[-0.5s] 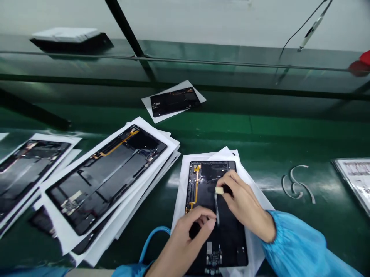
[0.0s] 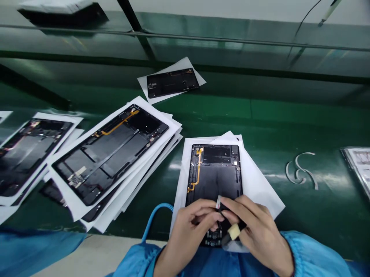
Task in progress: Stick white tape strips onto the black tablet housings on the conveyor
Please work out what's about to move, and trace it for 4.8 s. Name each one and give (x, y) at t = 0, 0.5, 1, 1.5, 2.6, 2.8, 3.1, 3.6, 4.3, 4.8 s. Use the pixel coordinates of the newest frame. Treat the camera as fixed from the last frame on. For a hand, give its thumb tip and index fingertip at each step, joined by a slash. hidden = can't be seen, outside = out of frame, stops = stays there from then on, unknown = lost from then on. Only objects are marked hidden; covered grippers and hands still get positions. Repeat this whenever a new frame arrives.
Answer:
black pry tool with yellow tape band: (234, 232) (237, 244) (241, 195) (324, 192) (228, 175) (226, 175) (225, 175) stops
white tape backing strip: (219, 202) (228, 202) (230, 200) (304, 178) hidden hidden hidden hidden hidden hidden
left hand: (219, 210)/(221, 207) (219, 219)/(239, 214) unknown
right hand: (236, 215)/(219, 203) (249, 227)/(232, 204) (252, 188)/(238, 184) (323, 190)/(314, 176) (224, 174)/(219, 174) (225, 173)/(218, 174) (226, 173)/(217, 174) stops

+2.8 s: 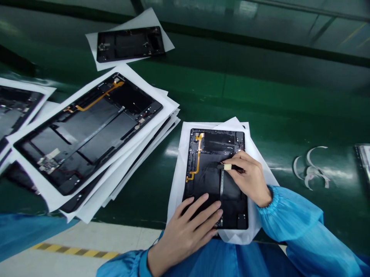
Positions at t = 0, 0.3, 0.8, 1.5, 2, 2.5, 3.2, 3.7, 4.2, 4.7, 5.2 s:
black pry tool with yellow tape band: (230, 167) (228, 167) (227, 167) (226, 167) (225, 168) (271, 161) (268, 159) (317, 132) (256, 51) (367, 148) (269, 180)
black tablet housing with white sheet: (216, 177) (216, 178) (216, 178) (216, 178) (215, 178) (217, 178) (218, 178) (242, 140) (222, 63) (217, 51) (217, 51)
black tablet housing with white sheet: hidden hidden hidden hidden hidden (197, 231) (197, 231) (197, 231) (215, 172) (215, 187) (213, 191)
left hand: (217, 229)/(222, 214) (218, 227)/(222, 212) (218, 228)/(222, 213) (218, 227)/(222, 213) (218, 232)/(221, 213) (222, 180)/(224, 158) (195, 154)/(195, 141) (172, 130)/(150, 104) (203, 137)/(208, 130) (218, 158)/(224, 150) (222, 166)/(227, 156)
right hand: (228, 164)/(221, 165) (229, 165)/(219, 165) (231, 166)/(220, 165) (232, 166)/(220, 164) (230, 167)/(219, 163) (258, 157)/(258, 158) (257, 158)/(258, 165) (285, 124)/(290, 112) (250, 37)/(250, 45) (343, 134)/(301, 152) (250, 174)/(251, 177)

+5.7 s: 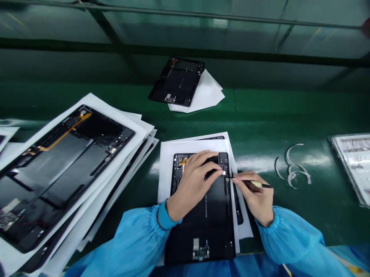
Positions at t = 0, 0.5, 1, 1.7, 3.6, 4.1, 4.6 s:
black pry tool with yellow tape band: (253, 183) (256, 184) (254, 183) (248, 184) (228, 266) (228, 204) (310, 185)
white tape backing strip: hidden hidden hidden hidden (218, 227) (217, 219) (292, 167)
left hand: (220, 169)/(221, 170) (225, 172)/(227, 164) (221, 172)/(221, 176) (215, 174)/(216, 178) (214, 236)/(230, 236) unknown
right hand: (236, 180)/(236, 182) (237, 180)/(238, 182) (237, 179)/(238, 181) (231, 180)/(230, 182) (243, 254)/(221, 228) (239, 194)/(229, 197) (307, 182)/(302, 171)

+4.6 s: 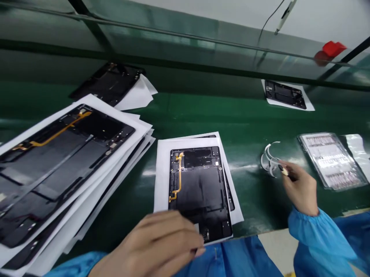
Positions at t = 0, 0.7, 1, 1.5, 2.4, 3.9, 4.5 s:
black pry tool with yellow tape band: (286, 172) (216, 178) (216, 175) (209, 177) (207, 177) (214, 172) (224, 175)
left hand: (194, 246)/(203, 248) (190, 196)/(191, 182) (205, 248)/(207, 227) (204, 242)/(206, 230) (204, 242)/(203, 232) (209, 242)/(206, 196) (159, 199)/(156, 202)
right hand: (283, 170)/(280, 162) (205, 181)/(208, 186) (205, 178)/(209, 183) (206, 175)/(201, 178) (209, 175)/(202, 178) (215, 173)/(211, 155) (223, 174)/(223, 174)

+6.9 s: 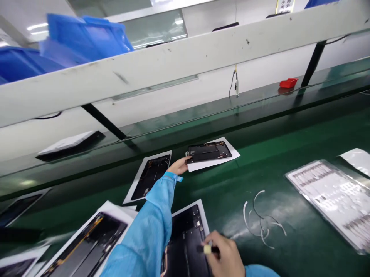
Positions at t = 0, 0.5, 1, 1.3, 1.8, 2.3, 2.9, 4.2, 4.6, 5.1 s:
black pry tool with yellow tape band: (208, 249) (216, 231) (225, 228) (212, 247) (216, 249) (216, 246) (209, 248) (219, 243) (199, 244) outside
black tablet housing with white sheet: (209, 152) (166, 264) outside outside outside outside outside outside outside outside
left hand: (194, 153)/(195, 154) outside/(167, 269) outside (190, 240)/(194, 229) (191, 242)/(194, 241) (188, 246)/(190, 250) (189, 246)/(190, 250) (192, 243)/(191, 249) (172, 253)/(173, 239) outside
right hand: (210, 248)/(204, 248) (200, 233)/(203, 237) (213, 230)/(216, 242) (200, 246)/(199, 250) (204, 245)/(201, 244) (204, 245)/(202, 245) (198, 248)/(193, 246) (206, 241)/(205, 242) (193, 239)/(185, 236) outside

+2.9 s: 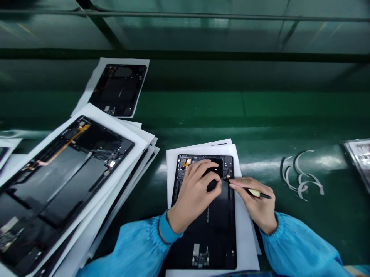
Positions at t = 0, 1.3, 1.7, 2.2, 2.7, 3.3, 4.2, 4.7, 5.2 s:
black pry tool with yellow tape band: (252, 192) (262, 190) (250, 190) (228, 223) outside (223, 193) outside (250, 196) (336, 203)
white tape backing strip: hidden hidden hidden hidden hidden hidden (220, 230) (226, 201) (311, 184)
left hand: (216, 179)/(218, 184) (219, 178)/(219, 182) (202, 184)/(203, 172) (190, 242)/(189, 230) outside (215, 245)/(223, 240) (217, 253)/(231, 245) unknown
right hand: (233, 186)/(230, 185) (243, 183)/(242, 183) (240, 183)/(227, 175) (217, 221)/(214, 224) outside/(224, 276) (218, 192)/(215, 198) outside/(225, 246) (254, 191)/(244, 188) (326, 200)/(318, 184)

